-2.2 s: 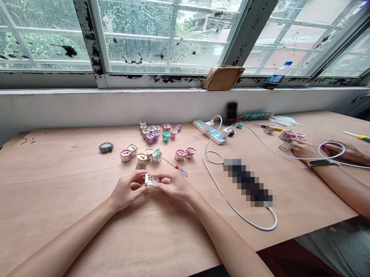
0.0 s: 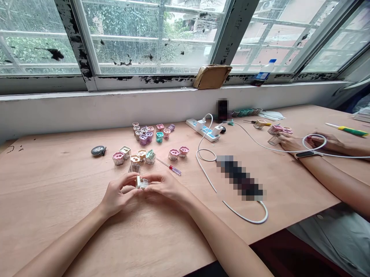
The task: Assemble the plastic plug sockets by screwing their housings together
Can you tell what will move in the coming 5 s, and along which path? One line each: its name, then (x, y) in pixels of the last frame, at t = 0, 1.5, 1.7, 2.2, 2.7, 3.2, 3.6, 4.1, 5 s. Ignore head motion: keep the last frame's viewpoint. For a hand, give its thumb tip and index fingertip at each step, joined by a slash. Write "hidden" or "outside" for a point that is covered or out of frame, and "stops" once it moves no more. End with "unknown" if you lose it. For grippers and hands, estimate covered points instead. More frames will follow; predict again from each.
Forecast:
clear and white plug socket: (142, 183) (135, 173) (135, 174) (136, 175) (137, 176) (140, 179) stops
small metal contact pin: hidden (141, 189) (141, 189) (142, 182) (145, 174) hidden hidden hidden hidden
left hand: (140, 188)/(140, 175) (133, 178)/(131, 168) (134, 178)/(132, 169) (134, 178)/(133, 170) (136, 179)/(134, 170) (139, 185)/(136, 173) stops
right hand: (144, 188)/(138, 180) (143, 187)/(142, 186) (143, 186)/(142, 189) (146, 182)/(144, 184) (149, 175)/(148, 177) (147, 178)/(146, 181) (147, 180)/(145, 184) stops

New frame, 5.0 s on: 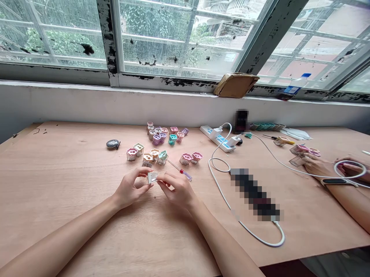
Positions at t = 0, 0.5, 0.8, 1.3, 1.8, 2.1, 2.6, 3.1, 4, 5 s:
clear and white plug socket: (153, 178) (151, 180) (152, 176) (150, 172) (150, 172) (150, 173) (154, 179) (153, 176) (152, 176) (147, 169)
red and purple handled screwdriver: (182, 172) (180, 170) (182, 172) (182, 160) (167, 175) (166, 175) stops
left hand: (152, 184)/(152, 171) (147, 183)/(159, 178) (148, 181)/(152, 169) (149, 177)/(149, 166) (149, 178)/(149, 167) (149, 178)/(149, 167) (153, 185)/(152, 172) (152, 181)/(151, 171) (150, 178)/(150, 170) (147, 173)/(145, 163)
right hand: (160, 180)/(155, 181) (175, 167)/(178, 170) (181, 173)/(184, 175) (183, 160)/(183, 160) (167, 170)/(167, 174) (166, 171)/(166, 175) (165, 172)/(166, 177) (164, 173)/(164, 178) (165, 172)/(166, 178) (164, 170)/(165, 176)

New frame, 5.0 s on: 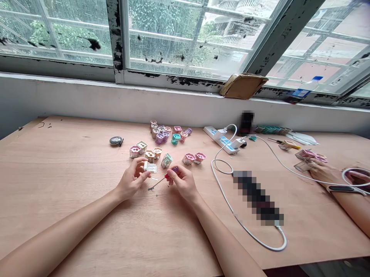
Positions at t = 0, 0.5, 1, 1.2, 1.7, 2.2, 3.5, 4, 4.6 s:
clear and white plug socket: (150, 167) (151, 167) (157, 179) stops
red and purple handled screwdriver: (168, 175) (174, 173) (183, 169) (181, 170) (181, 170) (181, 170) (187, 168) stops
left hand: (150, 171)/(148, 161) (150, 171)/(148, 161) (154, 185)/(157, 173) (154, 186)/(157, 174) (155, 185)/(155, 173) (155, 180)/(156, 174) (153, 181)/(157, 180) stops
right hand: (168, 169)/(168, 175) (176, 164)/(176, 171) (187, 159)/(185, 167) (184, 161)/(183, 168) (185, 161)/(183, 167) (185, 161)/(183, 167) (191, 159)/(189, 166) (188, 160)/(186, 166) (188, 160)/(186, 166)

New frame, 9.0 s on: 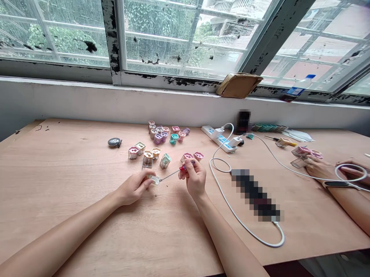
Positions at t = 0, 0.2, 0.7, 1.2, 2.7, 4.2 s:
left hand: (151, 180)/(154, 177) (151, 179)/(154, 176) (151, 179)/(154, 176) (151, 177)/(153, 175) (155, 190)/(157, 180) (152, 187)/(157, 186)

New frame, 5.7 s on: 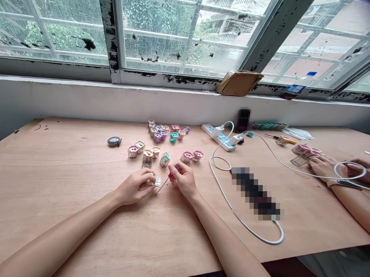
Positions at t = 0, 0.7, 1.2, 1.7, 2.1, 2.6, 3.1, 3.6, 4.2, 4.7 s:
red and purple handled screwdriver: (171, 175) (171, 174) (171, 175) (180, 170) (182, 167) (178, 168) stops
right hand: (168, 164)/(171, 174) (169, 163)/(172, 173) (169, 164)/(172, 172) (181, 159)/(184, 168) (185, 155)/(183, 163) (181, 159)/(179, 165) (179, 160)/(180, 167) (177, 161)/(179, 168) stops

